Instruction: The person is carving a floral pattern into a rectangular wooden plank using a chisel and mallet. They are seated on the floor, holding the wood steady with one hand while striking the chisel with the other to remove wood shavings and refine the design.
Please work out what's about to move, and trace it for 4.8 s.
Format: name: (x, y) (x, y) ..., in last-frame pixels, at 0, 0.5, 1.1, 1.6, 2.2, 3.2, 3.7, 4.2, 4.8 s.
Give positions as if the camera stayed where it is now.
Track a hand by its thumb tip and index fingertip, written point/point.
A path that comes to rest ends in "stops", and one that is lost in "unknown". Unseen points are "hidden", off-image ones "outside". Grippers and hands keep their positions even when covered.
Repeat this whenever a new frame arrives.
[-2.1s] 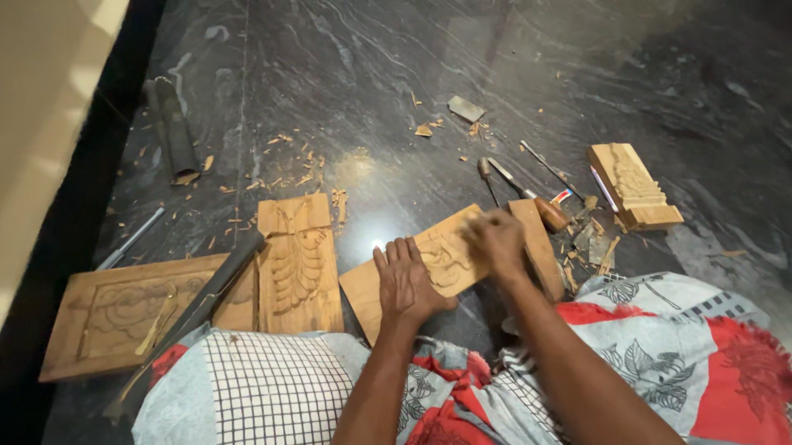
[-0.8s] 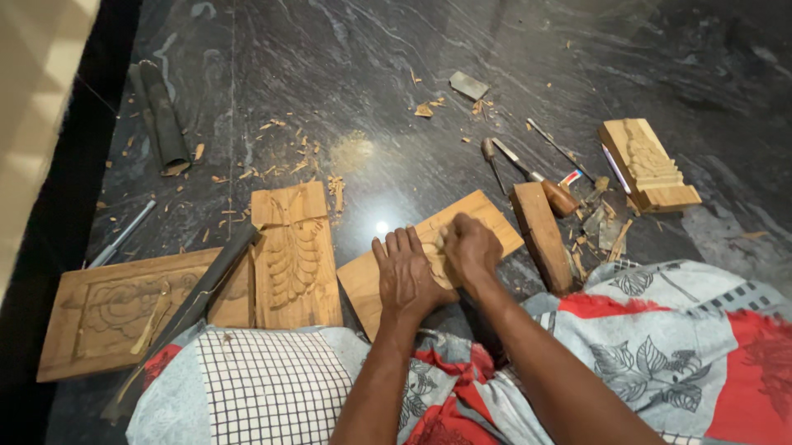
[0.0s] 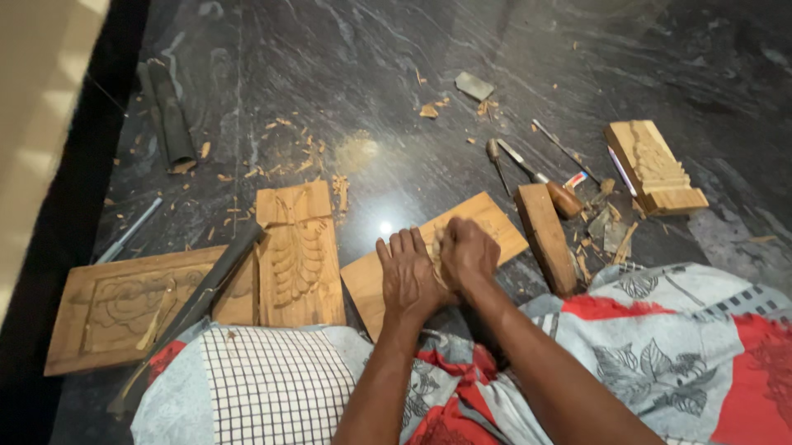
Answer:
small folded sandpaper piece: (442, 241) (440, 240) (438, 234) (447, 229) (446, 230) (444, 233) (454, 236) (448, 242) (482, 226)
left hand: (464, 295)/(413, 233) (459, 277)/(423, 229) (458, 301)/(414, 230) (461, 302)/(414, 232) (458, 301)/(416, 234) (459, 297)/(419, 231) (461, 296)/(417, 232) (460, 299)/(415, 231) (461, 302)/(413, 230)
right hand: (441, 229)/(447, 234) (440, 228)/(445, 229) (447, 219)/(450, 223) (445, 223)/(451, 229) (450, 229)/(453, 229) (438, 232)/(450, 234) (435, 233)/(447, 235) (441, 233)/(456, 237) (482, 226)/(483, 218)

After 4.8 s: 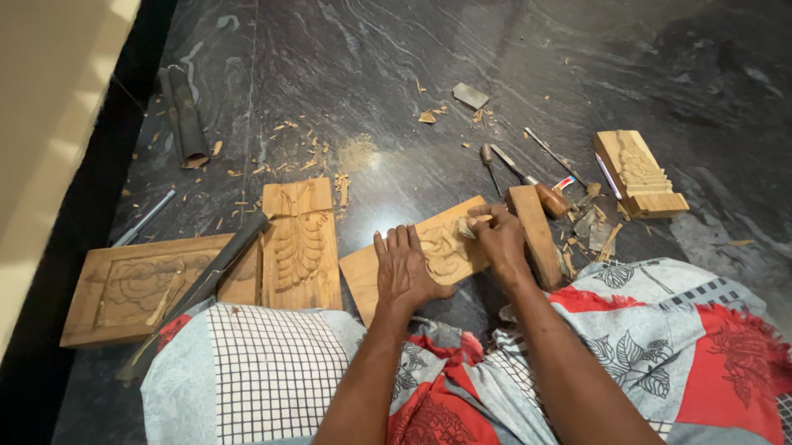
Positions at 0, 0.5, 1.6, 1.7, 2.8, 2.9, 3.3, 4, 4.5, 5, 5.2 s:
small folded sandpaper piece: (474, 224) (464, 232) (452, 240) (454, 238) (436, 236) (440, 228) (436, 237) (453, 236) (442, 235) (433, 251) (434, 247)
left hand: (451, 295)/(407, 226) (441, 303)/(401, 227) (457, 306)/(389, 253) (459, 304)/(390, 251) (451, 303)/(403, 271) (448, 307)/(403, 278) (446, 305)/(402, 273) (444, 304)/(404, 268) (449, 294)/(389, 230) (450, 293)/(406, 240) (445, 289)/(410, 241)
right hand: (473, 224)/(475, 217) (458, 232)/(457, 224) (447, 241)/(457, 239) (446, 239)/(456, 239) (435, 239)/(436, 233) (436, 235)/(437, 231) (440, 230)/(441, 227) (453, 230)/(448, 230) (438, 238)/(444, 241) (430, 247)/(430, 246) (432, 245)/(433, 245)

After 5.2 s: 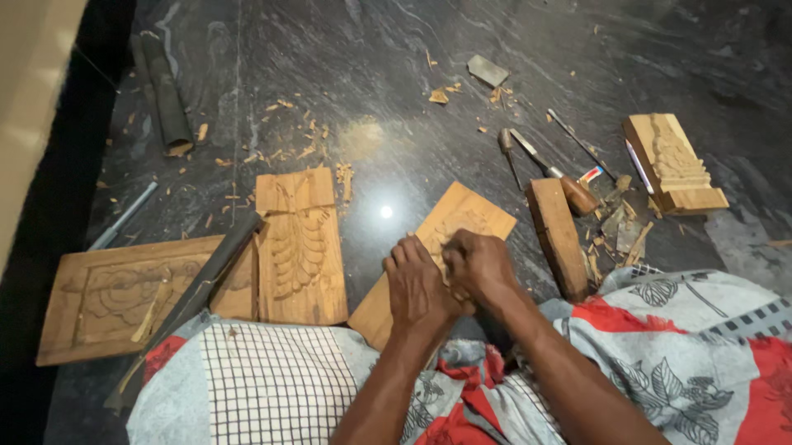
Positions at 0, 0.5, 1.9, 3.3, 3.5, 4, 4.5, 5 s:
left hand: (464, 300)/(424, 246) (470, 291)/(436, 247) (462, 296)/(409, 233) (467, 293)/(411, 235) (469, 294)/(419, 244) (469, 302)/(417, 246) (479, 282)/(427, 241) (477, 276)/(431, 243)

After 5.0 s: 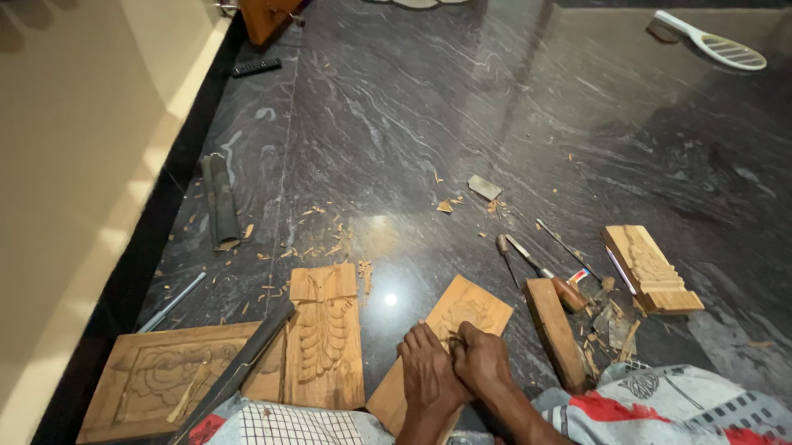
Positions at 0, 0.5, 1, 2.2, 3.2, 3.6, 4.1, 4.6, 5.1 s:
left hand: (476, 362)/(432, 328) (478, 373)/(431, 326) (471, 379)/(423, 326) (475, 378)/(424, 324) (473, 378)/(427, 331) (461, 368)/(423, 323) (472, 378)/(426, 330) (464, 367)/(430, 329) (466, 366)/(427, 328)

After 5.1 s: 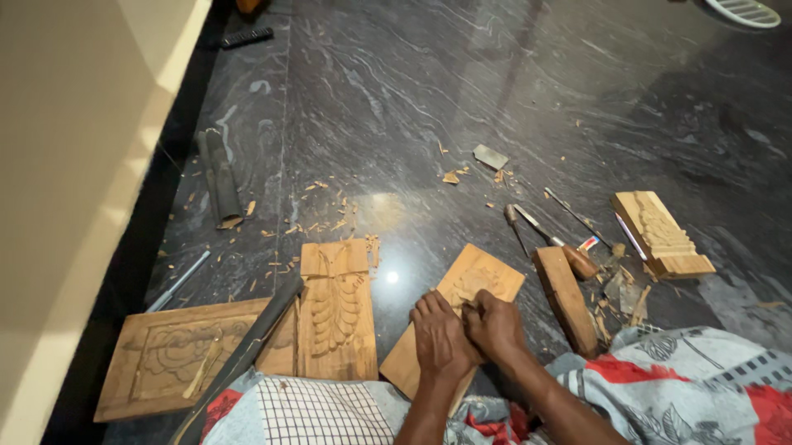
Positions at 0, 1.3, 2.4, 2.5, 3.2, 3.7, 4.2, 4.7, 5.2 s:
carved wooden plank with floral relief: (454, 321) (453, 322) (449, 319) (452, 321) (450, 320) (454, 317) (453, 320) (434, 301) (463, 281)
small folded sandpaper piece: (469, 308) (469, 307) (466, 301) (467, 298) (467, 298) (471, 285) (449, 301) (502, 297) (518, 261)
left hand: (480, 336)/(441, 301) (475, 331)/(439, 295) (483, 349)/(438, 297) (484, 352)/(437, 302) (487, 351)/(435, 298) (487, 358)/(420, 294) (487, 355)/(428, 299) (473, 308)/(396, 286) (501, 336)/(462, 303)
right hand: (464, 299)/(474, 302) (465, 300)/(475, 303) (465, 300)/(470, 301) (465, 299)/(471, 300) (473, 287)/(475, 287) (463, 290)/(470, 286) (444, 298)/(452, 297) (505, 288)/(504, 294) (510, 266)/(510, 269)

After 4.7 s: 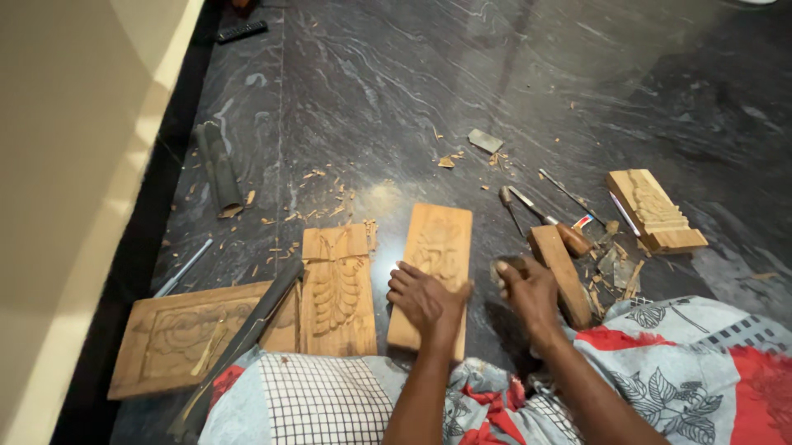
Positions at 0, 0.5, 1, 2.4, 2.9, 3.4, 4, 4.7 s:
carved wooden plank with floral relief: (433, 278) (461, 259) (474, 250) (444, 253) stops
small folded sandpaper piece: (499, 274) (515, 241) (504, 252) (474, 263) (465, 270) stops
left hand: (470, 285)/(396, 264) (497, 311)/(460, 282) (424, 272)/(450, 201) (463, 309)/(411, 249) (463, 297)/(410, 251) (463, 299)/(412, 254) (462, 303)/(412, 253) (465, 297)/(412, 254)
right hand: (501, 266)/(501, 272) (507, 245)/(507, 249) (504, 253)/(508, 246) (466, 259)/(470, 254) (457, 259)/(465, 259) (461, 263)/(466, 265) (461, 253)/(464, 260) (459, 263)/(466, 267)

